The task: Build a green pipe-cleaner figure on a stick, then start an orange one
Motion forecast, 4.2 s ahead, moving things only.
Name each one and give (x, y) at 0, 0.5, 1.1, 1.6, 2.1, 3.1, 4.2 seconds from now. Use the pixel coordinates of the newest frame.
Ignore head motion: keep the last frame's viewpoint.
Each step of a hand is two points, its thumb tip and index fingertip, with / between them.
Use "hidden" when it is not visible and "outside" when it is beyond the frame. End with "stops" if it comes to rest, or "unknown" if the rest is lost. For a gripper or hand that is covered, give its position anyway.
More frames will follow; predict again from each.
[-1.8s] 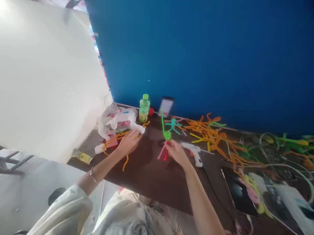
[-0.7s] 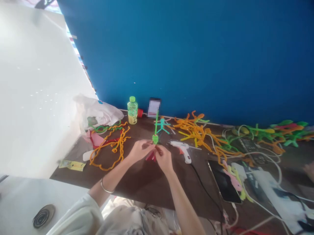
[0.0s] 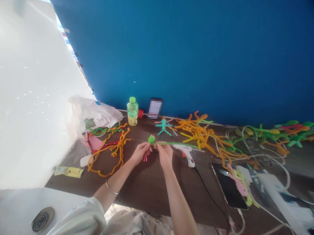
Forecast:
green-headed pipe-cleaner figure with pink and red legs: (151, 140) (147, 138) (148, 140) (147, 141) (144, 140) (138, 145) (136, 146)
left hand: (149, 144)/(151, 150) (147, 143)/(149, 147) (148, 145)/(149, 145) (147, 144)/(148, 145) (145, 143)/(146, 144) (116, 139)/(117, 139) (122, 149)/(121, 145)
right hand: (158, 144)/(159, 143) (157, 145)/(157, 144) (155, 147)/(156, 145) (151, 150)/(149, 150) (149, 150)/(147, 147) (144, 151)/(142, 150) (146, 154)/(143, 152)

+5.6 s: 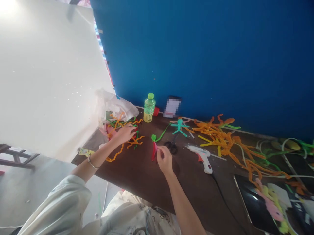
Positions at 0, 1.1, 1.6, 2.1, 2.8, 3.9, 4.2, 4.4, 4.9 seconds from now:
tangle of long orange pipe cleaners: (119, 137) (130, 134) stops
wavy green pipe cleaner: (129, 124) (169, 131) (176, 145) (180, 156) (181, 165) (175, 164) (180, 169) (184, 175) (188, 165)
left hand: (135, 132)/(137, 129) (163, 127)/(164, 127) (165, 141)/(162, 145) (167, 151)/(175, 151) (176, 157)/(164, 166) (164, 159)/(168, 159) (173, 167)/(166, 176) (176, 172)/(166, 182) (165, 158)/(164, 159)
right hand: (159, 149)/(156, 148) (177, 140)/(175, 145) (193, 151)/(186, 148) (189, 154)/(184, 162) (198, 175)/(187, 171) (183, 169)/(183, 172) (200, 177)/(191, 178) (201, 184)/(192, 182) (213, 159)/(193, 175)

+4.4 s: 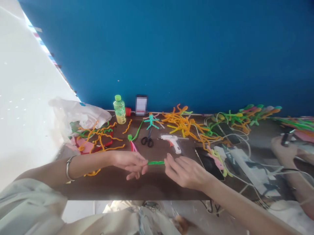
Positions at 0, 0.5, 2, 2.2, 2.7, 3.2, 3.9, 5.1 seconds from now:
wavy green pipe cleaner: (156, 163) (157, 152) (155, 148) (159, 138) (165, 137) (140, 144) (125, 148) (112, 145)
short orange pipe cleaner: (128, 127) (128, 127) (128, 127) (128, 127) (126, 130) (123, 124) (139, 139) (145, 140)
left hand: (149, 163)/(143, 175) (139, 153)/(140, 155) (142, 147)/(143, 156) (133, 132)/(135, 133) (121, 132)/(123, 131) (122, 133)/(123, 131) (128, 140)/(134, 142) (129, 137)/(133, 134)
right hand: (170, 165)/(165, 166) (174, 142)/(164, 160) (169, 146)/(163, 145) (172, 143)/(168, 142) (173, 148)/(171, 148) (151, 146)/(151, 151) (146, 135)/(146, 138) (161, 143)/(158, 143)

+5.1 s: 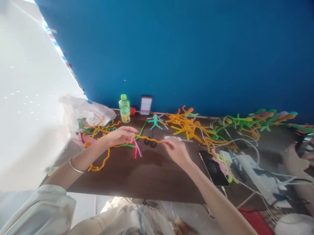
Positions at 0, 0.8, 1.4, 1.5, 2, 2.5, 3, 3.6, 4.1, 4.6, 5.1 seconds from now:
short orange pipe cleaner: (149, 139) (148, 151) (149, 145) (148, 145) (149, 146) (153, 146) (151, 145) (152, 146) (156, 153) (157, 153) (161, 148)
left hand: (133, 136)/(136, 133) (138, 145)/(140, 143) (136, 135)/(137, 138) (137, 134)/(137, 137) (142, 139)/(145, 137) (143, 140)/(143, 138) (138, 137)/(139, 136) (144, 133)/(144, 131) (155, 141)/(155, 138) (159, 146)/(158, 150) (156, 149)/(156, 146)
right hand: (164, 143)/(161, 143) (155, 154)/(153, 159) (161, 152)/(156, 153) (163, 153)/(156, 152) (156, 154)/(155, 153) (163, 148)/(162, 147) (162, 151)/(162, 149) (159, 155)/(156, 153) (163, 151)/(161, 150) (161, 149)/(160, 145) (169, 147)/(167, 147)

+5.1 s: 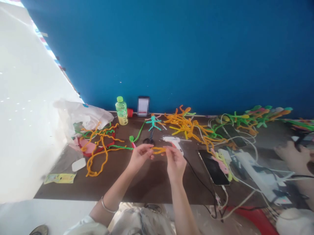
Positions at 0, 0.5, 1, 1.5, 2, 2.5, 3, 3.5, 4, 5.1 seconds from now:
short orange pipe cleaner: (158, 151) (161, 156) (162, 158) (161, 158) (156, 157) (155, 157) (153, 153) (156, 156) (150, 155) (177, 134)
left hand: (154, 151)/(154, 148) (155, 161)/(157, 162) (155, 160)/(154, 160) (152, 159)/(145, 161) (153, 151)/(153, 147) (152, 152)/(153, 150) (153, 154)/(152, 144) (150, 149)/(154, 148) (146, 146)/(154, 151) (134, 151)/(132, 152)
right hand: (168, 149)/(166, 149) (169, 153)/(168, 153) (171, 156)/(170, 156) (171, 159)/(169, 159) (163, 159)/(161, 158) (160, 158)/(159, 159) (162, 156)/(160, 157) (156, 159)/(155, 154) (153, 159)/(150, 161) (175, 134)/(177, 134)

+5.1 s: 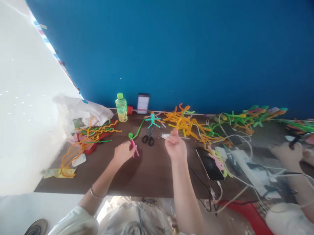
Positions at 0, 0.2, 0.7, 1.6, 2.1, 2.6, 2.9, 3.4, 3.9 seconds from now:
green-headed pipe-cleaner figure with pink and red legs: (131, 136) (139, 139) (146, 132) (142, 135) (143, 135) (142, 135) (144, 137) stops
short orange pipe cleaner: (176, 131) (164, 130) (145, 140) (146, 146) (144, 147) (148, 147) (145, 158) stops
left hand: (133, 147)/(131, 148) (138, 150)/(137, 152) (146, 149)/(146, 143) (143, 139)/(147, 139) (141, 139)/(146, 140) (141, 139)/(141, 142) (142, 139)/(142, 143) (144, 141)/(142, 145) (142, 140)/(140, 144)
right hand: (174, 131)/(176, 131) (164, 136)/(162, 137) (147, 146)/(144, 144) (149, 150)/(146, 154) (147, 151)/(144, 156) (151, 153)/(149, 154) (148, 146)/(149, 144) (150, 143)/(149, 143) (148, 144)/(147, 145)

